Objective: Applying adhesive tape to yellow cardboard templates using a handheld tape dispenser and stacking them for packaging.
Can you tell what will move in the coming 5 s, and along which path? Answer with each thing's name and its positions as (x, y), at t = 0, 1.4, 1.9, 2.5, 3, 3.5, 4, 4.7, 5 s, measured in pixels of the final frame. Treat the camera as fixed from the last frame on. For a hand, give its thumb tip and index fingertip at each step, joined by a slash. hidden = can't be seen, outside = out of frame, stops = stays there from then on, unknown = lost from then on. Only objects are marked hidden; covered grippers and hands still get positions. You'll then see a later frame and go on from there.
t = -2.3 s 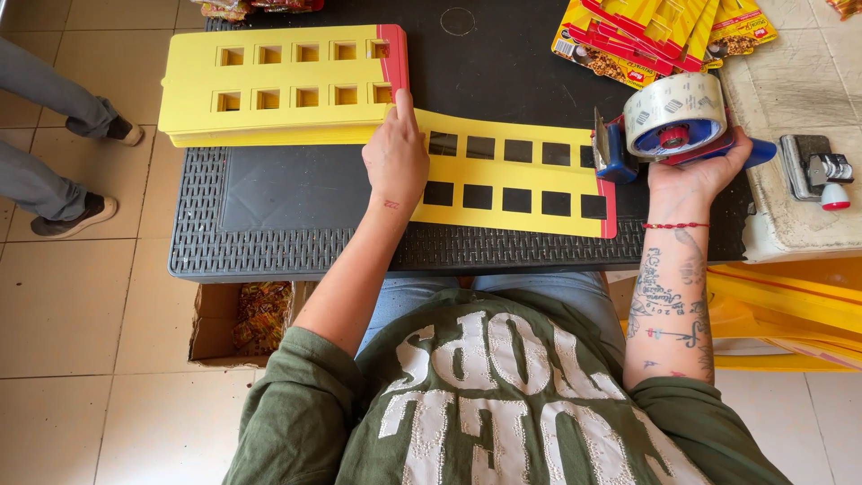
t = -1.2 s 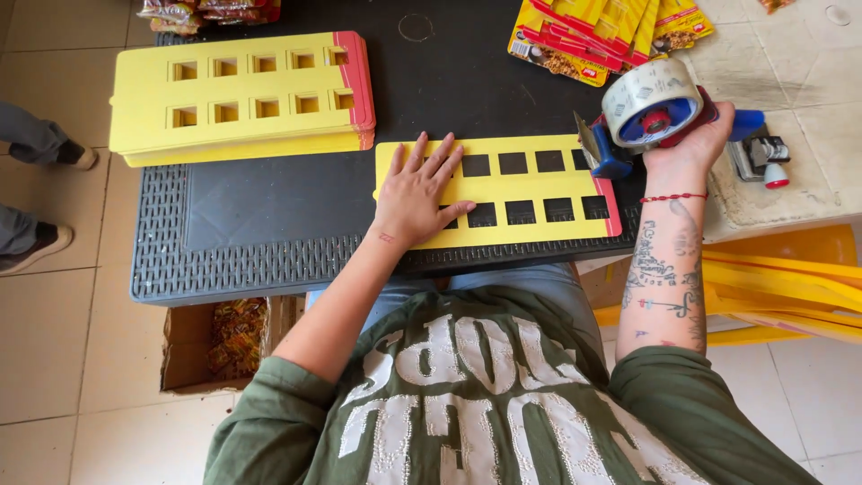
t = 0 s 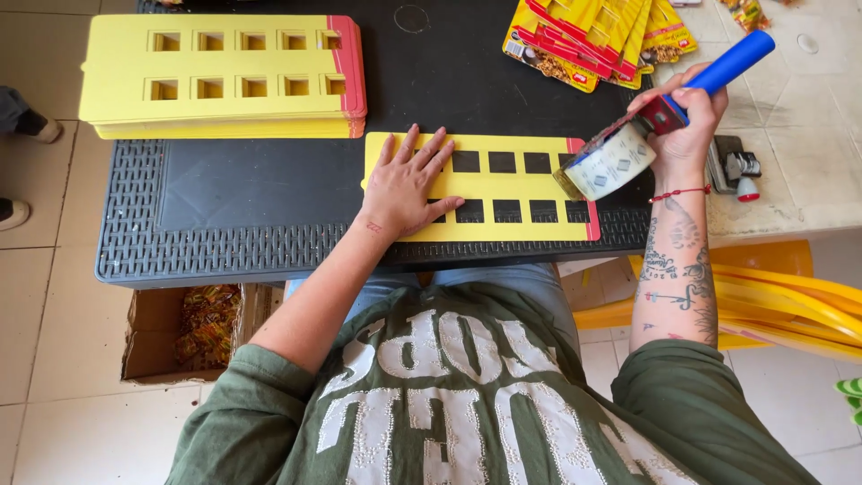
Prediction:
blue and red tape dispenser: (633, 141) (744, 230) (673, 192) (706, 211) (695, 196) (660, 182) (656, 183) (699, 172) (676, 181)
left hand: (465, 200)/(455, 141) (413, 199)/(415, 207) (401, 193)/(395, 208) (409, 192)/(412, 193) (406, 215)/(387, 172) (398, 210)/(381, 179) (398, 214)/(399, 187) (534, 269)/(560, 209) (535, 268)/(561, 209)
right hand: (675, 93)/(682, 80) (795, 222)/(770, 202) (737, 182)/(722, 171) (785, 194)/(750, 161) (770, 186)/(730, 149) (719, 164)/(704, 160) (719, 165)/(703, 162) (760, 159)/(750, 162) (744, 156)/(742, 165)

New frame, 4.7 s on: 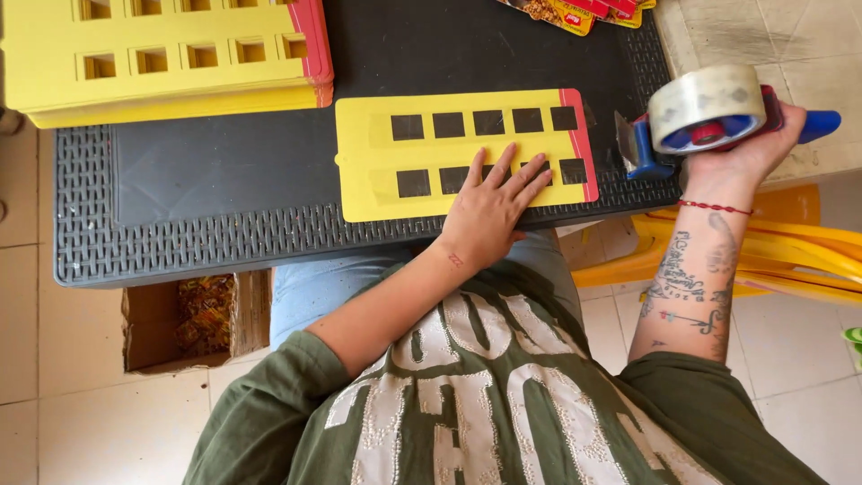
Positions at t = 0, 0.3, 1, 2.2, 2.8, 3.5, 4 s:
blue and red tape dispenser: (707, 119) (681, 131) (748, 194) (705, 89) stops
yellow cardboard template with square holes: (465, 154) (467, 155) (461, 156) (442, 199) (455, 229) (466, 222) (535, 201)
left hand: (529, 238)/(554, 173) (530, 237)/(555, 171) (549, 199)/(537, 141) (411, 191)/(378, 195) (418, 230)/(364, 238) (369, 241)/(320, 255) (568, 156)/(559, 145)
right hand: (776, 100)/(765, 104) (759, 98)/(756, 108) (824, 119)/(822, 98) (536, 86)/(543, 63) (554, 150)/(571, 128) (619, 198)/(711, 117) (626, 73)/(734, 58)

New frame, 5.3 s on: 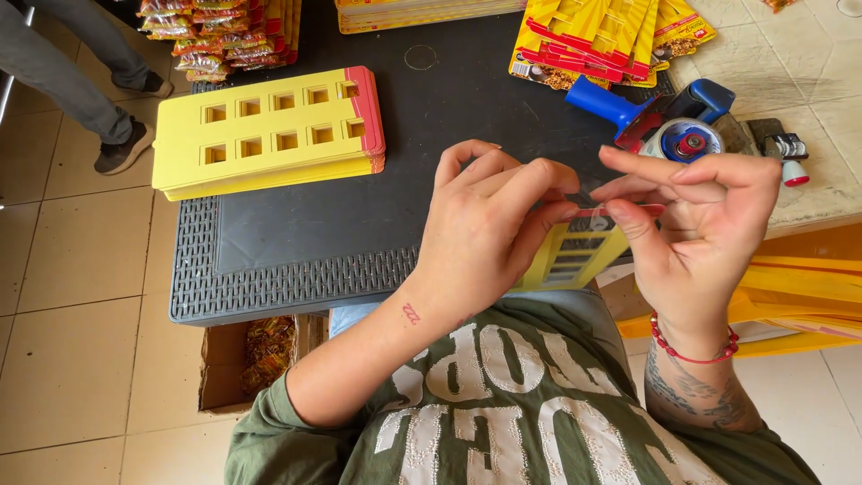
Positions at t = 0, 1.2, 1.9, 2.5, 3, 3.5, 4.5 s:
yellow cardboard template with square holes: (576, 249) (586, 255) (592, 258) (599, 282) (601, 274) (607, 269) (588, 18)
left hand: (573, 196)/(565, 195) (591, 207)/(588, 193) (588, 200)/(567, 208) (590, 202)/(581, 209) (607, 239)/(604, 215) (616, 228)/(584, 232) (366, 174)/(341, 117)
right hand: (620, 198)/(694, 187) (606, 202)/(610, 187) (616, 208)/(639, 178) (614, 252)/(630, 214) (621, 239)/(630, 213) (637, 232)/(646, 232) outside

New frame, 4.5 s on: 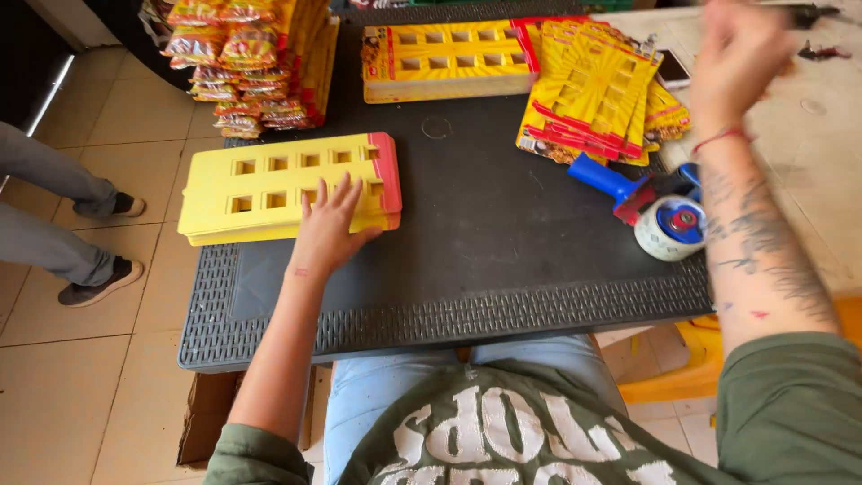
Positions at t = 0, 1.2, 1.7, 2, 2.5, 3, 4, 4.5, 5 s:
blue and red tape dispenser: (656, 214) hidden hidden hidden (697, 199) (599, 190) (574, 188) (576, 186) (564, 187)
yellow cardboard template with square holes: (285, 182) (353, 179) (468, 260) (473, 261) (473, 261) (473, 261) (479, 256) stops
left hand: (379, 225)/(360, 173) (427, 231)/(404, 212) (540, 313)/(532, 268) (550, 236)/(566, 216) (423, 238)/(426, 251) (409, 237)/(408, 249) (410, 242)/(399, 249) (417, 248)/(406, 262) (375, 248)/(382, 235)

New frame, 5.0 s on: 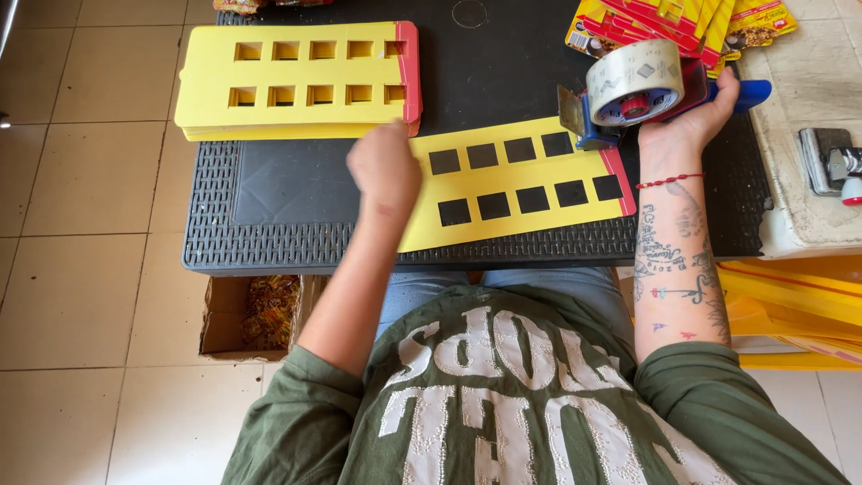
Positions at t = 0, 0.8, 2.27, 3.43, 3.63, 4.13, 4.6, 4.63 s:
blue and red tape dispenser: (637, 93) (666, 76) (829, 169) (766, 189) (761, 191) (778, 193) (775, 177) (769, 182)
yellow cardboard template with square holes: (512, 181) (508, 179) (500, 184) (509, 174) (512, 174) (541, 139) (560, 160) (560, 160)
left hand: (394, 161)/(402, 147) (528, 206)/(514, 143) (511, 182)/(477, 124) (440, 186)/(368, 129) (437, 185)/(370, 128) (464, 115)/(424, 69) (596, 155)/(615, 176) (604, 163)/(622, 181)
right hand: (726, 69)/(703, 51) (739, 46)/(725, 43) outside (745, 153)/(784, 127) (733, 161)/(779, 130) (795, 167)/(811, 139) (826, 156)/(798, 132) (824, 162)/(795, 139)

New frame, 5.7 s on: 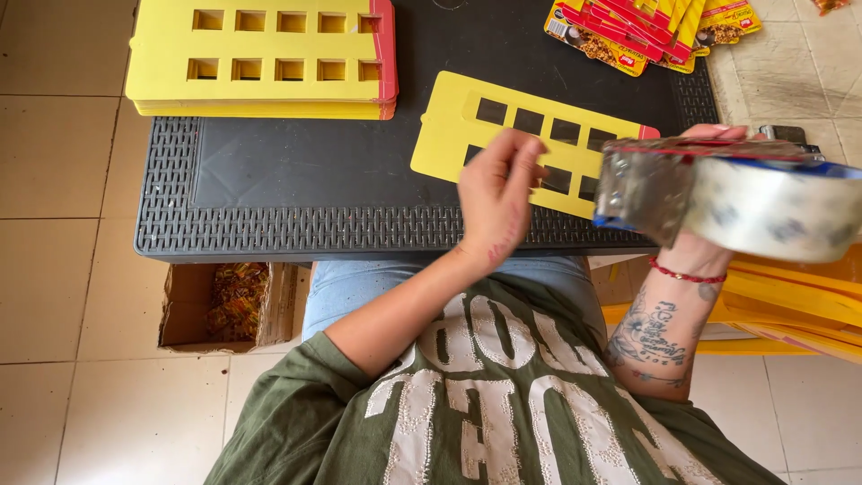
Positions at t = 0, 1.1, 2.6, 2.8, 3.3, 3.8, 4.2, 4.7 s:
blue and red tape dispenser: (734, 199) (730, 187) (733, 182) (730, 177) (716, 175) (710, 173) (694, 170) (715, 162)
left hand: (531, 141)/(540, 155) (455, 121)/(445, 128) (450, 133)/(431, 107) (451, 133)/(434, 107) (452, 136)/(436, 112) (475, 140)/(487, 108) (612, 243)/(615, 182) (595, 235)/(606, 176)
right hand: (786, 176)/(754, 142) (810, 203)/(797, 172) (820, 188)/(805, 169) (815, 186)/(799, 169) (810, 182)/(786, 160) (807, 180)/(783, 166) (802, 171)/(786, 168) (802, 157)/(786, 156)

